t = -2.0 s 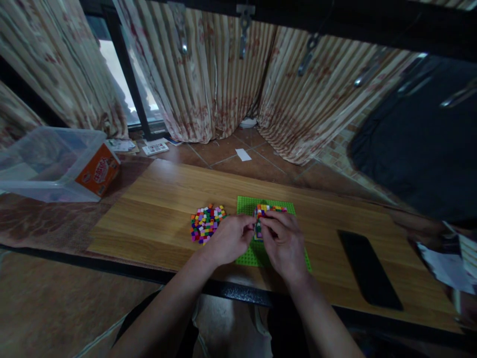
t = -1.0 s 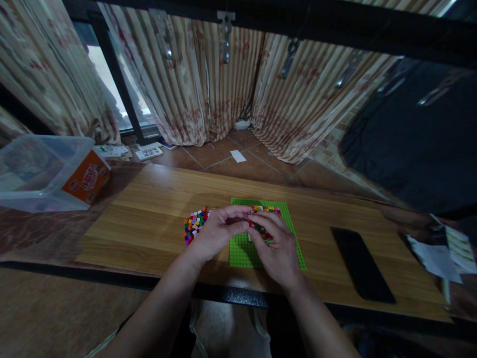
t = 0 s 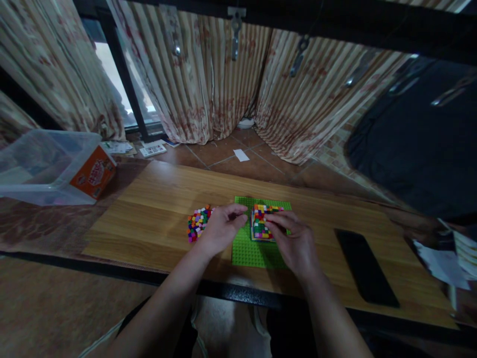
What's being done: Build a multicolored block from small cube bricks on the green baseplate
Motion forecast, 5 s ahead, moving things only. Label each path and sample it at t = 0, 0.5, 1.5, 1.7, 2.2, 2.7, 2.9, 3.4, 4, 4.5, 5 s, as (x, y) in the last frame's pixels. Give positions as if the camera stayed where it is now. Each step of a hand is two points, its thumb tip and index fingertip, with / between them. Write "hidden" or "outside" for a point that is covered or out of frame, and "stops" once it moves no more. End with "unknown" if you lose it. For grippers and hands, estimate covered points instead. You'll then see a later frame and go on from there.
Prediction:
left hand: (248, 218)/(251, 214) (254, 221)/(261, 215) (255, 219)/(261, 215) (255, 219)/(260, 216) (251, 217)/(257, 213) (206, 206)/(208, 209) (205, 206)/(207, 208) (251, 208)/(252, 209) (257, 210)/(257, 212) (256, 218)/(260, 218) (254, 220)/(259, 220)
right hand: (268, 222)/(262, 219) (261, 222)/(258, 215) (264, 219)/(262, 214) (264, 219)/(262, 214) (265, 219)/(263, 213) (267, 218)/(264, 215) (269, 217)/(265, 215) (267, 220)/(263, 215) (275, 215)/(269, 213) (266, 218)/(263, 218) (268, 218)/(266, 220)

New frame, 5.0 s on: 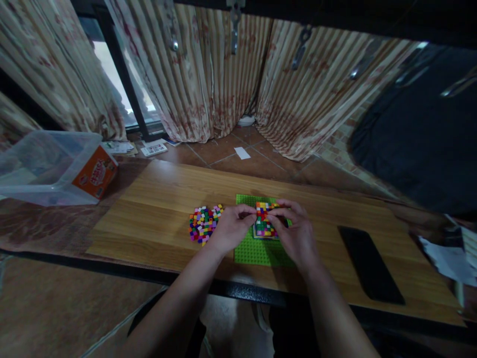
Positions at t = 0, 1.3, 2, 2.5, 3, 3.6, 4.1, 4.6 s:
small white brick: hidden hidden hidden hidden (230, 199) (269, 214) stops
small red brick: hidden hidden hidden hidden (226, 201) (264, 214) (265, 216) (248, 210)
left hand: (256, 218)/(261, 218) (259, 227)/(260, 217) (238, 211)/(243, 205) (210, 215)/(214, 213) (228, 202)/(231, 204) (268, 219)/(268, 218) (265, 220)/(268, 222) (248, 210)/(252, 213)
right hand: (270, 215)/(268, 217) (279, 210)/(275, 210) (281, 211)/(279, 207) (281, 210)/(279, 207) (286, 208)/(281, 205) (270, 216)/(266, 212) (269, 217)/(268, 215) (276, 213)/(274, 213)

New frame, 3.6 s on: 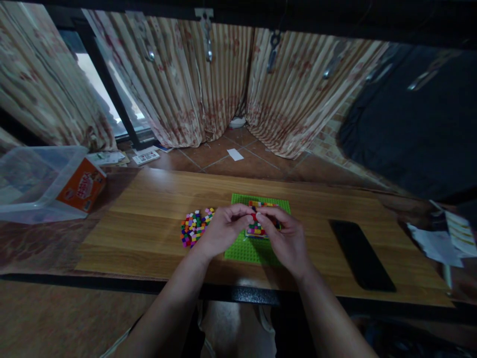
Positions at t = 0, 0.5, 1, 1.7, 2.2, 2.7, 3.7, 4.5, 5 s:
small red brick: (253, 216) (254, 217) (238, 213) (243, 215) (248, 217) (249, 216) hidden hidden hidden
left hand: (257, 220)/(257, 218) (254, 221)/(258, 223) (238, 213)/(242, 215) (241, 218)/(246, 220) (245, 221)/(250, 223) (246, 220)/(251, 222) (241, 213)/(246, 212) (256, 215)/(253, 213) (252, 210)/(249, 209)
right hand: (258, 217)/(254, 213) (257, 218)/(256, 216) (265, 214)/(264, 213) (259, 215)/(261, 213) (259, 214)/(264, 209) (258, 215)/(263, 209) (264, 219)/(264, 217) (261, 217)/(262, 219) (270, 211)/(271, 213)

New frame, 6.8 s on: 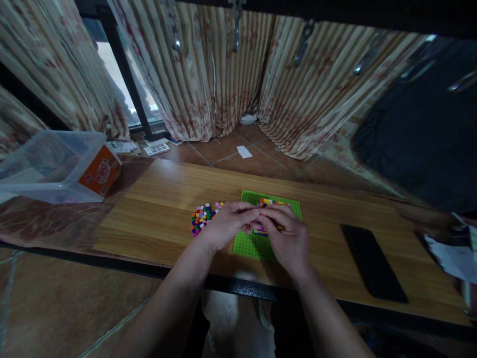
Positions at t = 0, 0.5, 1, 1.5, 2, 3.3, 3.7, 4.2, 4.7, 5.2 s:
small orange brick: (260, 213) (286, 210) (275, 214) (278, 213) hidden hidden hidden hidden hidden hidden
left hand: (267, 213)/(264, 220) (261, 210)/(259, 212) (261, 211)/(259, 213) (260, 211)/(258, 213) (259, 212)/(259, 214) (267, 212)/(265, 219) (260, 208)/(260, 213) (260, 210)/(261, 214) (261, 211)/(260, 215) (234, 201)/(238, 204)
right hand: (262, 216)/(256, 214) (287, 211)/(282, 208) (278, 214)/(273, 206) (281, 212)/(277, 205) (275, 206)/(277, 200) (268, 215)/(262, 212) (287, 210)/(283, 210) (279, 213)/(279, 215) (277, 212)/(281, 204) (275, 212)/(280, 205)

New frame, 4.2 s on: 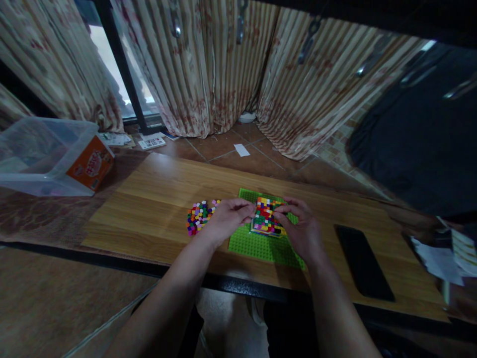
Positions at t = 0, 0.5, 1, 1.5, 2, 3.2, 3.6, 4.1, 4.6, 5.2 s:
small pink brick: hidden (283, 208) (284, 210) (284, 207) (284, 207) (260, 208) (286, 203) (277, 210) (276, 213) (275, 216)
small yellow brick: hidden hidden hidden hidden hidden hidden (261, 208) (244, 197) stops
left hand: (258, 209)/(258, 213) (258, 210)/(257, 214) (232, 199)/(236, 202) (209, 204)/(217, 201) (211, 211)/(224, 205) (266, 218)/(267, 212) (263, 213)/(261, 206) (246, 202)/(245, 197) stops
right hand: (276, 212)/(276, 214) (274, 211)/(278, 204) (272, 211)/(276, 205) (285, 205)/(286, 202) (285, 205)/(287, 203) (264, 211)/(255, 206) (288, 206)/(283, 204) (281, 213)/(274, 212) (278, 214)/(273, 212) (278, 216)/(276, 219)

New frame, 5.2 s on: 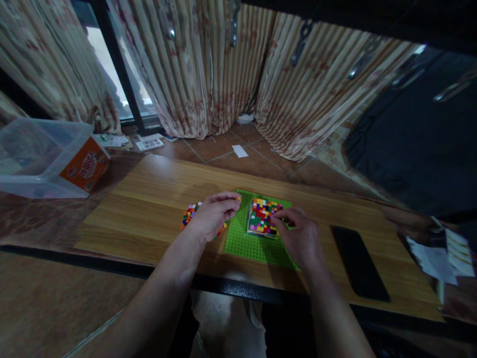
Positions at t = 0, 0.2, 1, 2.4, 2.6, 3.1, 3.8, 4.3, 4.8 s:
small yellow brick: (238, 199) (239, 199) (239, 200) (240, 200) (240, 201) (246, 204) (258, 213) (276, 211) (265, 216)
left hand: (243, 205)/(240, 200) (243, 205)/(241, 199) (242, 205)/(241, 200) (242, 206)/(241, 201) (243, 207)/(242, 201) (249, 210)/(249, 204) (259, 216)/(259, 212) (249, 212)/(251, 210) (253, 216)/(255, 216)
right hand: (274, 217)/(272, 220) (273, 218)/(272, 218) (277, 217)/(274, 217) (276, 207)/(277, 204) (275, 207)/(275, 204) (282, 207)/(278, 201) (259, 218)/(254, 212) (277, 214)/(275, 212) (267, 217)/(266, 217)

